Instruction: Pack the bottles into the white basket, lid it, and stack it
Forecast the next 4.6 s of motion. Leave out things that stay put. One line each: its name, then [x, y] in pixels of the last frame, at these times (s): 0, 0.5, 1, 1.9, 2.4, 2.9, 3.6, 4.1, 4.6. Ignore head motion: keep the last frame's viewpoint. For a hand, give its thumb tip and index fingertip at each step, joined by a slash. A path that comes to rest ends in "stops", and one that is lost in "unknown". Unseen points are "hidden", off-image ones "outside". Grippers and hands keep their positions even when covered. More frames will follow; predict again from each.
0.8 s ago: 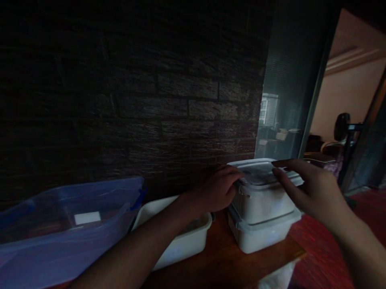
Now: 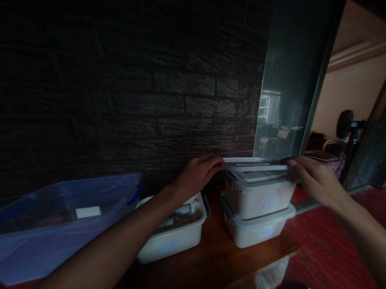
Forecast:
white plastic basket: [172, 229] [172, 229] [172, 229] [172, 229] [172, 229] [171, 242] [174, 270] [175, 276] [171, 277]
grey lid with dark handle: [255, 165] [204, 138] [175, 170] [178, 197] [176, 206] [176, 208] [182, 231] [181, 233] [179, 234]
left hand: [222, 167]/[224, 168] [145, 134]/[141, 130] [126, 182]/[132, 166] [143, 205]/[142, 211] [139, 215]/[141, 215] [136, 222]/[139, 215] [129, 247]/[137, 226] [130, 243]/[140, 229] [130, 253]/[142, 223]
right hand: [289, 163]/[284, 167] [240, 148]/[243, 128] [199, 165]/[202, 153] [201, 198]/[197, 190] [201, 207]/[197, 198] [201, 207]/[200, 201] [211, 229]/[208, 208] [208, 230]/[205, 209] [202, 234]/[200, 210]

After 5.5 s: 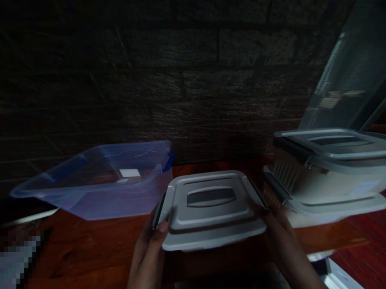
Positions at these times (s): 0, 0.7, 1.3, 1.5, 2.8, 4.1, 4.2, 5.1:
white plastic basket: [214, 241] [213, 243] [214, 239] [215, 239] [213, 240] [223, 268] [235, 284] outside
grey lid with dark handle: [211, 201] [210, 204] [211, 202] [212, 202] [211, 201] [208, 216] [209, 216] outside
left hand: [165, 218]/[167, 199] [167, 222]/[160, 202] [169, 218]/[162, 198] [170, 220]/[163, 199] [179, 242]/[163, 202] unknown
right hand: [261, 205]/[261, 187] [256, 209]/[259, 187] [253, 209]/[257, 183] [255, 209]/[257, 184] [255, 221]/[256, 188] outside/[272, 194] outside/[299, 184] outside

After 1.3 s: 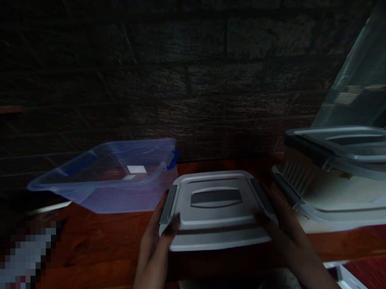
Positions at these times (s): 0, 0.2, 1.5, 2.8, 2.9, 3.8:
white plastic basket: [218, 241] [219, 241] [217, 241] [228, 276] outside outside
grey lid with dark handle: [216, 201] [216, 202] [216, 200] [212, 218] [213, 219] outside
left hand: [173, 216]/[166, 195] [173, 219]/[167, 196] [183, 241]/[167, 200] unknown
right hand: [260, 211]/[264, 184] [262, 212]/[265, 185] [263, 225]/[263, 189] outside/[282, 197] outside/[316, 188] unknown

